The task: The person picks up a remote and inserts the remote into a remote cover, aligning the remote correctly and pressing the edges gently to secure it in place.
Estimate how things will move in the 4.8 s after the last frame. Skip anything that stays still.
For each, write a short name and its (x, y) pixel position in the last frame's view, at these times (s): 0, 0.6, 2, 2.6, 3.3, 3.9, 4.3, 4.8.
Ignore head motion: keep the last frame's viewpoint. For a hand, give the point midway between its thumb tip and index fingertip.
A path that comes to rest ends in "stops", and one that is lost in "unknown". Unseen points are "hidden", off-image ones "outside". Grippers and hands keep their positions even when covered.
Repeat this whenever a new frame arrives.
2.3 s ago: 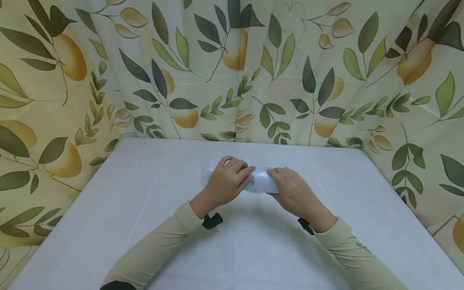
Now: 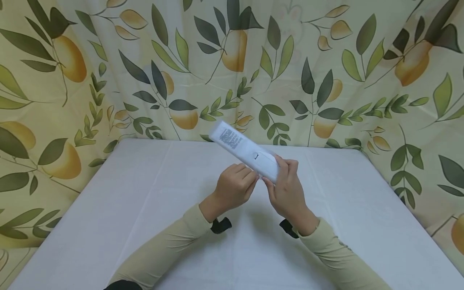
white remote control: (246, 151) (243, 166) (239, 184) (249, 175) (252, 168) (244, 174) (242, 180) (240, 182)
clear remote cover: (249, 155) (247, 167) (250, 187) (254, 177) (255, 171) (251, 177) (250, 182) (250, 185)
left hand: (265, 176) (259, 174) (266, 173) (267, 173) (255, 168) (263, 174) stops
right hand: (277, 165) (274, 170) (274, 185) (284, 178) (286, 172) (278, 178) (275, 181) (274, 183)

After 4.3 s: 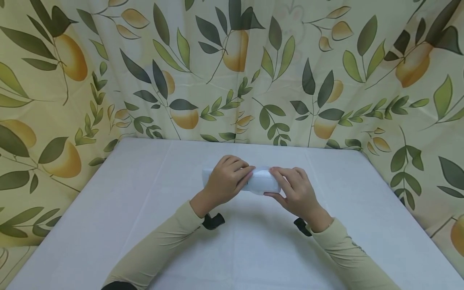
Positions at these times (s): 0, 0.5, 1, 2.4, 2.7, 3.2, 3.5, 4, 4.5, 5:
white remote control: (243, 180) (241, 182) (250, 169) (248, 165) (247, 167) (246, 166) (249, 168) (250, 168) (249, 168) (248, 174)
clear remote cover: (251, 182) (251, 185) (254, 171) (253, 168) (251, 169) (251, 169) (253, 170) (254, 170) (253, 170) (253, 177)
left hand: (262, 172) (264, 173) (259, 169) (253, 167) (252, 168) (251, 169) (253, 170) (254, 170) (254, 171) (253, 176)
right hand: (276, 181) (274, 183) (283, 172) (277, 182) (276, 183) (284, 183) (290, 183) (295, 178) (297, 178) (285, 195)

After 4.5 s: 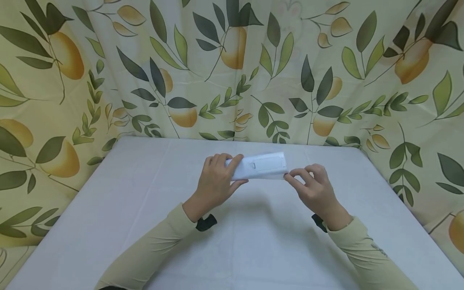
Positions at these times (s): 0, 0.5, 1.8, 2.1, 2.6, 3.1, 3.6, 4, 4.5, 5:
white remote control: (248, 166) (247, 172) (247, 176) (245, 178) (241, 178) (240, 178) (241, 180) (243, 184) stops
clear remote cover: (252, 168) (252, 176) (252, 177) (250, 179) (245, 178) (244, 179) (245, 181) (248, 186) stops
left hand: (252, 169) (252, 174) (252, 176) (251, 177) (246, 177) (245, 178) (247, 180) stops
right hand: (296, 176) (284, 193) (296, 191) (293, 193) (284, 191) (284, 189) (286, 185) (288, 188) (283, 202) (282, 194)

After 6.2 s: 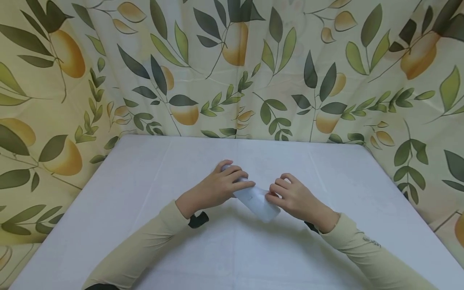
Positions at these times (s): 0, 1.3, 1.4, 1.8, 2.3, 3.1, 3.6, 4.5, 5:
white remote control: (249, 194) (244, 199) (244, 199) (245, 201) (255, 208) (250, 186) (253, 183) (250, 182) (255, 187)
clear remote cover: (252, 197) (248, 201) (248, 202) (249, 203) (258, 210) (254, 187) (256, 183) (253, 182) (257, 188)
left hand: (252, 190) (247, 192) (248, 192) (248, 193) (255, 200) (254, 185) (256, 183) (255, 182) (258, 187)
right hand: (277, 195) (284, 212) (284, 213) (281, 215) (278, 213) (284, 185) (279, 192) (285, 191) (276, 185)

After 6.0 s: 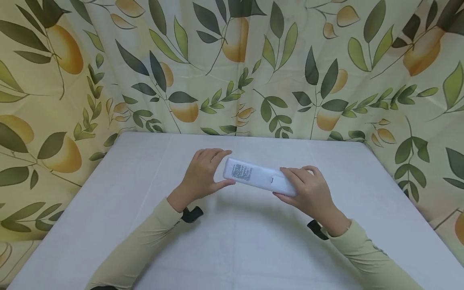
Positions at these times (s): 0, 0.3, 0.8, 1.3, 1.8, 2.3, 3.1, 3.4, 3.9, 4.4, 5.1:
left hand: (242, 168) (256, 177) (252, 176) (254, 178) (255, 181) (256, 183) (259, 181) (260, 183) (251, 174) (242, 166) (240, 172)
right hand: (286, 180) (279, 181) (287, 183) (287, 187) (286, 192) (281, 196) (276, 183) (279, 180) (279, 179) (279, 182) (291, 175)

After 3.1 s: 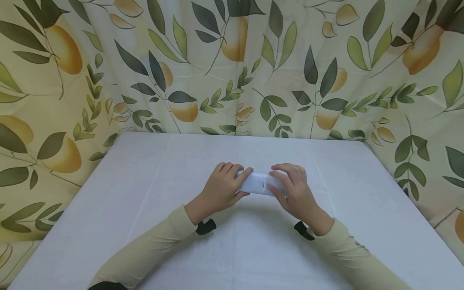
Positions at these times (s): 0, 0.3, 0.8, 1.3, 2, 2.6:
white remote control: (257, 183) (257, 184) (255, 180) (257, 178) (257, 172) (253, 156)
clear remote cover: (257, 183) (257, 184) (256, 180) (257, 178) (257, 172) (253, 156)
left hand: (259, 181) (259, 182) (250, 174) (242, 165) (239, 172) (239, 157)
right hand: (276, 183) (278, 179) (278, 178) (279, 181) (291, 174) (281, 157)

